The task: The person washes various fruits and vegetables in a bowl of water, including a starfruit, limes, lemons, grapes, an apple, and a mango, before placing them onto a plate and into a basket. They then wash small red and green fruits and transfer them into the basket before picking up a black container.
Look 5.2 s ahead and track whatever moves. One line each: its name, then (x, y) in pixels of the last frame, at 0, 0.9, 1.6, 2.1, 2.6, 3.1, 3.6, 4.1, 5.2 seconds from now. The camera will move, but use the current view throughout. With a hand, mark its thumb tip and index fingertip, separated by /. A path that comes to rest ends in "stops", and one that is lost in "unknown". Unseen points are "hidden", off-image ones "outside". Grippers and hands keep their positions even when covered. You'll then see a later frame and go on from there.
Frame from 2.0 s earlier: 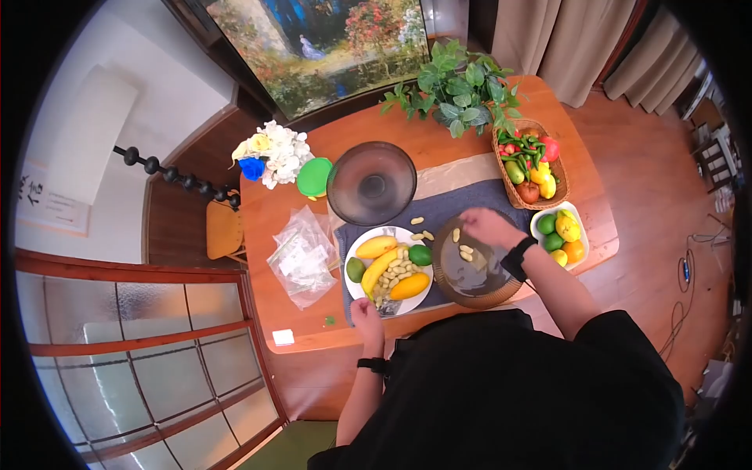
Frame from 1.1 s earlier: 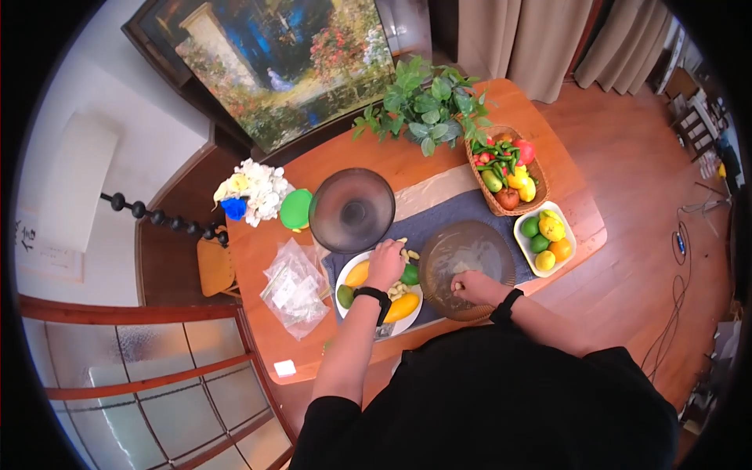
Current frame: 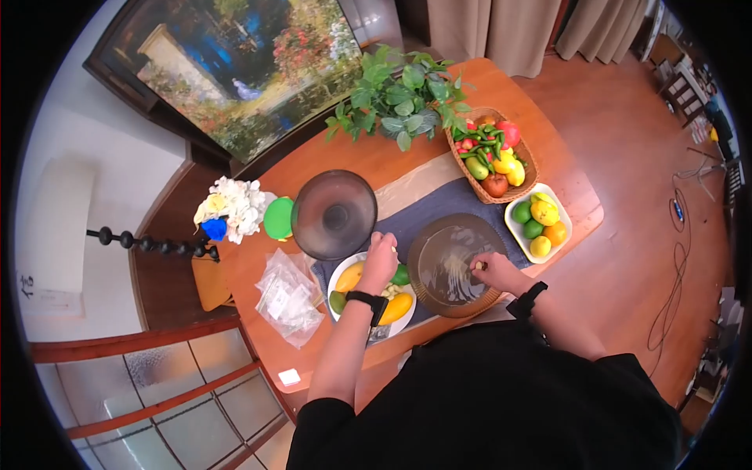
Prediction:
handful of peanuts: (479, 266) (377, 291) hidden hidden hidden hidden hidden hidden hidden
left hand: (393, 252)/(392, 245) (372, 307)/(371, 294) (409, 313)/(408, 308) (427, 315)/(425, 296) (421, 312)/(421, 297) (400, 329)/(399, 309) (393, 333)/(388, 315) (375, 348)/(371, 334) (370, 338)/(366, 328)
right hand: (474, 273)/(472, 268) (382, 289)/(377, 290) (481, 242)/(475, 238) (491, 261)/(487, 259) (490, 266)/(487, 262) (460, 262)/(455, 258) (389, 251)/(382, 250) (385, 249)/(384, 247) (420, 291)/(409, 286)

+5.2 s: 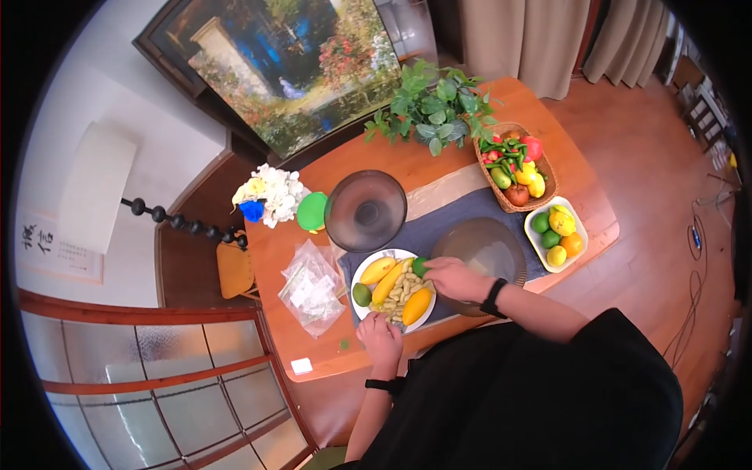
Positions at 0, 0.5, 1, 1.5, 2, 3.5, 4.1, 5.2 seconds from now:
amber glass plate: (481, 261) (480, 266) (479, 262) (469, 235) (454, 200) (448, 187) (438, 186) (438, 184)
dark glass plate: (365, 210) (365, 210) (365, 210) (365, 210) (365, 210) (365, 217) (359, 225) (356, 223)
left hand: (389, 325)/(386, 315) (371, 329)/(365, 322) (363, 348)/(361, 345) (360, 359)/(357, 353) (361, 367)/(357, 365) (337, 241)/(348, 241) (331, 248)/(344, 246) (318, 246)/(331, 246)
right hand: (441, 284)/(431, 278) (516, 276)/(519, 275) (519, 276)/(510, 273) (511, 250)/(501, 248) (494, 218)/(484, 215) (481, 211)/(471, 208) (469, 203)/(463, 206) (395, 206)/(389, 200)

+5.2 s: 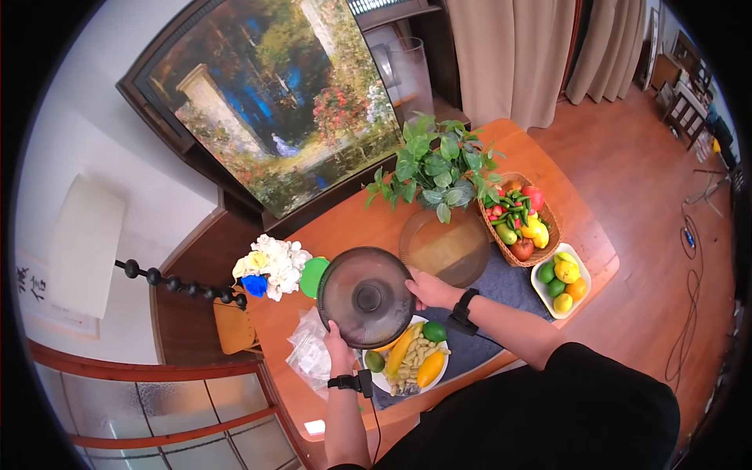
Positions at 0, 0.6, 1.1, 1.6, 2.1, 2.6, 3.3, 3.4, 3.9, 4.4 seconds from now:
dark glass plate: (367, 297) (422, 315) (478, 337) (497, 330) stops
left hand: (328, 320)/(341, 318) (378, 336)/(387, 334) (438, 356)/(443, 353) (462, 350)/(465, 346) (465, 344)/(468, 343) (425, 388)/(432, 388) (378, 388)/(380, 385) (378, 386)/(380, 383) (379, 383)/(380, 381) (383, 383)/(386, 385)
right hand: (408, 282)/(400, 274) (476, 306)/(467, 296) (534, 332)/(525, 322) (546, 326)/(540, 318) (537, 317)/(530, 307) (537, 319)/(534, 307) (545, 320)/(549, 307) (544, 322)/(547, 310) (431, 320)/(431, 319) (419, 314)/(420, 317)

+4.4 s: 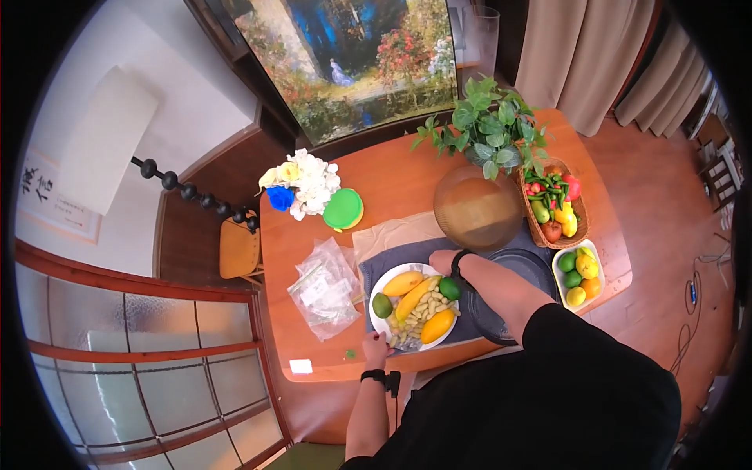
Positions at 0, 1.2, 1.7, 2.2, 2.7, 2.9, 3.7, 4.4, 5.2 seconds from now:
white patterned plate: (414, 307) (419, 291) (484, 297) (500, 299) (507, 307) (507, 306) (515, 305) (501, 303) (508, 303)
banana: (411, 297) (411, 297) (411, 297) (411, 297) (411, 297) (411, 297) (479, 290) (574, 281) (664, 323)
orange-yellow mango: (437, 325) (437, 325) (437, 325) (437, 325) (437, 325) (437, 325) (437, 325) (437, 325) (473, 312)
left hand: (385, 332)/(386, 334) (368, 319)/(369, 322) (419, 320)/(419, 323) (439, 309)/(441, 303) (433, 314)/(433, 305) (432, 315)/(432, 306) (435, 311)/(434, 302) (421, 313)/(421, 304) (428, 308)/(426, 299)
right hand: (438, 268)/(438, 272) (433, 243)/(430, 245) (488, 243)/(488, 245) (503, 245)/(499, 247) (519, 253)/(512, 253) (528, 271)/(523, 256) (494, 301)/(491, 282) (553, 277)/(553, 273) (504, 330)/(501, 304)

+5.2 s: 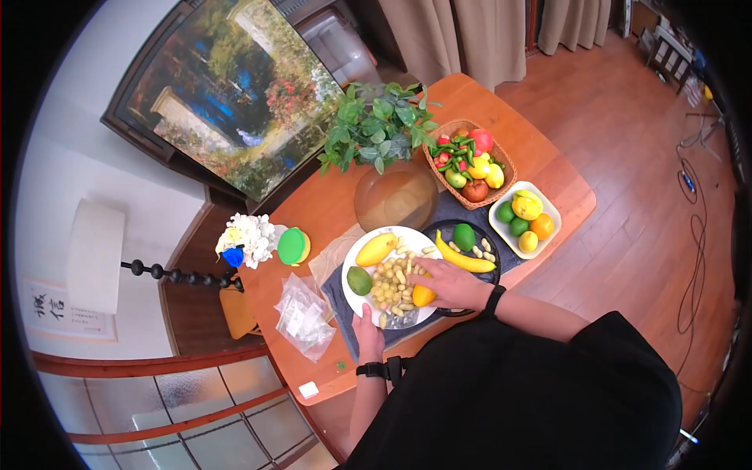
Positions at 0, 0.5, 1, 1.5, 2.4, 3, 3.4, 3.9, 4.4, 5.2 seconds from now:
orange-yellow mango: (424, 294) (459, 258) (410, 274) (422, 305) (425, 318) (456, 302) (458, 242) (441, 232) (450, 240) (450, 240)
olive green round fruit: (360, 280) (360, 280) (360, 280) (360, 280) (402, 265) (422, 261) stops
bunch of pale grapes: (385, 287) (385, 287) (385, 287) (406, 283) (430, 261) (440, 246) (440, 246) hidden hidden hidden
pile of peanuts: (404, 273) (404, 273) (404, 273) (424, 259) (450, 264) (445, 287) (443, 298) stops
left hand: (365, 305)/(365, 297) (365, 307)/(366, 300) (369, 308)/(369, 301) (369, 307)/(370, 299) (366, 307)/(367, 300) (360, 309)/(360, 302) (358, 314)/(358, 307) stops
right hand: (431, 302)/(415, 280) (456, 274)/(454, 249) (406, 278)/(403, 259) (421, 315)/(414, 297) (425, 327)/(420, 308) (452, 310)/(453, 291) (450, 239)/(462, 234) (436, 244)/(446, 227) (413, 270)/(406, 263) (438, 300)/(438, 300)

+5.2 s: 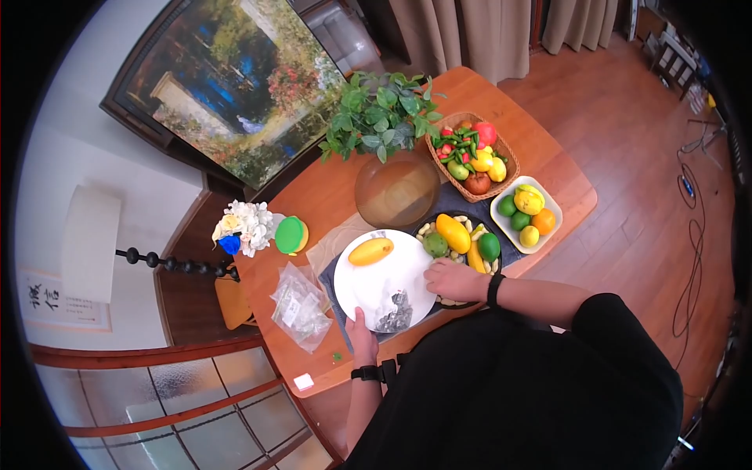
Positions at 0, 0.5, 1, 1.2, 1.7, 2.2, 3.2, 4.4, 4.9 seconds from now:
white patterned plate: (385, 281) (383, 282) (382, 283) (375, 283) (371, 284) (351, 302) (364, 299) stops
pale yellow mango: (370, 251) (370, 251) (374, 270) (434, 273) (456, 264) (450, 260) (430, 241) stops
left hand: (357, 308)/(357, 300) (356, 310)/(356, 302) (355, 312)/(355, 304) (351, 313)/(350, 305) (346, 315)/(346, 307) (338, 332)/(341, 324) (368, 336)/(376, 346) (446, 286)/(439, 267) (459, 279)/(446, 248)
right hand: (439, 292)/(439, 292) (406, 273)/(390, 256) (389, 275)/(371, 256) (446, 283)/(433, 255) (466, 277)/(462, 250) (455, 266)/(464, 243) (447, 267)/(445, 248) (459, 273)/(448, 253) (452, 258)/(450, 257)

